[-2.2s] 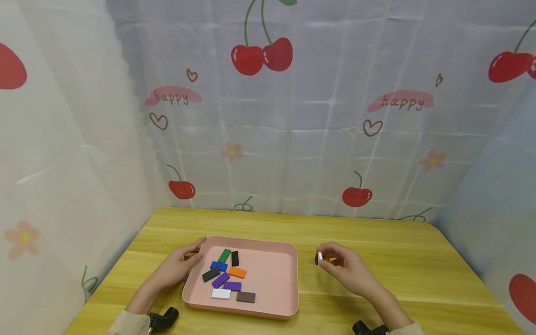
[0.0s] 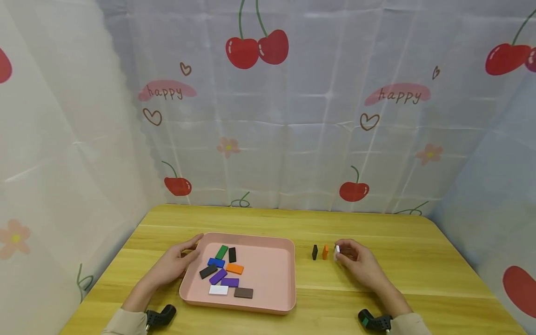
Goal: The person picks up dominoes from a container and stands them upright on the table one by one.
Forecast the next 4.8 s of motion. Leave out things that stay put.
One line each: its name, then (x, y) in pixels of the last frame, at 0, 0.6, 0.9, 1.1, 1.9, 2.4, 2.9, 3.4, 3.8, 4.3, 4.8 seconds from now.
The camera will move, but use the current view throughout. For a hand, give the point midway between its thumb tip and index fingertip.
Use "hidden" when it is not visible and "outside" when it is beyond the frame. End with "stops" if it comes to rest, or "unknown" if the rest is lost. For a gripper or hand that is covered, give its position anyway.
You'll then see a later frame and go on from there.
right hand: (337, 249) (339, 247) (340, 243) (339, 241) (307, 245) (282, 243) (265, 243) (253, 249) (249, 255) (244, 265) (243, 273)

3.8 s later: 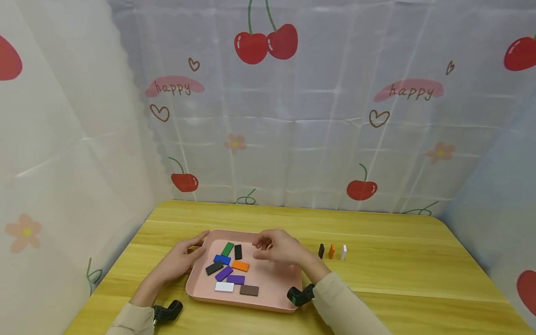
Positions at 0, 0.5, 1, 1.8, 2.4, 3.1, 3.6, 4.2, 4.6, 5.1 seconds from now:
orange domino: (240, 265) (240, 265) (240, 265) (240, 264) (242, 264) (243, 263) (245, 259) (248, 255) (255, 254) (268, 252)
right hand: (256, 252) (251, 261) (250, 269) (244, 267) (247, 266) (248, 264) (249, 260) (250, 258) (258, 256) (271, 253)

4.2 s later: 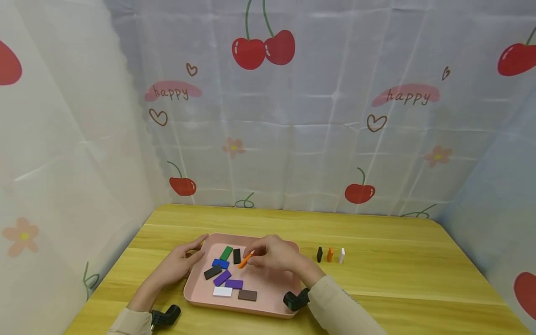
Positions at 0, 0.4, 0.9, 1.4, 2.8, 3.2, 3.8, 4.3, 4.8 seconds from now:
orange domino: (246, 260) (253, 259) (266, 257) (277, 254) (325, 263) (342, 265) (356, 260) (354, 256) (352, 254)
right hand: (248, 263) (255, 261) (269, 258) (278, 258) (322, 266) (338, 266) (353, 261) (350, 257) (346, 255)

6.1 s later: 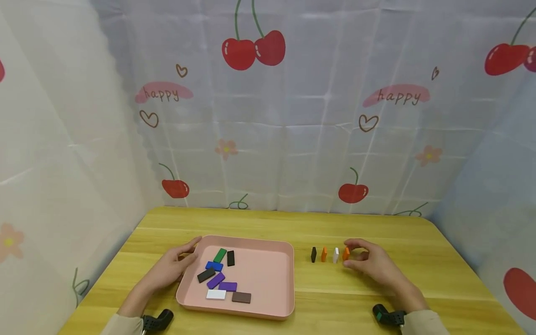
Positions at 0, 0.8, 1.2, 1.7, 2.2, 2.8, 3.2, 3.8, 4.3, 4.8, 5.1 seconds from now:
right hand: (345, 252) (341, 246) (327, 250) (310, 255) (282, 257) (256, 261) (245, 265) (241, 275) (240, 285) (241, 289) (244, 283)

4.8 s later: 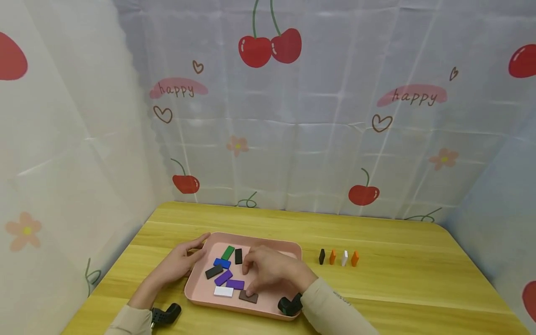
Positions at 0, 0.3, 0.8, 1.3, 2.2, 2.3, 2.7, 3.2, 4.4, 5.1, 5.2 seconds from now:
brown domino: (249, 297) (251, 287) (254, 270) (253, 264) (253, 255) (253, 254) (256, 252) (268, 254) (303, 261) (321, 269) (324, 270)
right hand: (248, 286) (251, 280) (253, 267) (249, 270) (251, 259) (251, 258) (254, 255) (264, 257) (298, 263) (318, 271) (322, 271)

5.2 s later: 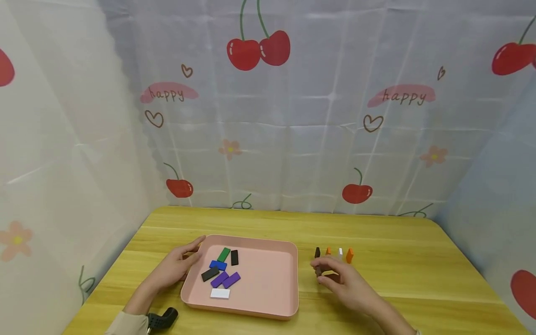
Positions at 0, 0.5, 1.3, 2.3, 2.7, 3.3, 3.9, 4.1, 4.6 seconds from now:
brown domino: (318, 271) (339, 268) (361, 269) (360, 255) stops
right hand: (316, 272) (337, 267) (359, 265) (359, 254) (360, 254) (360, 255) (360, 254) (361, 254) (365, 248)

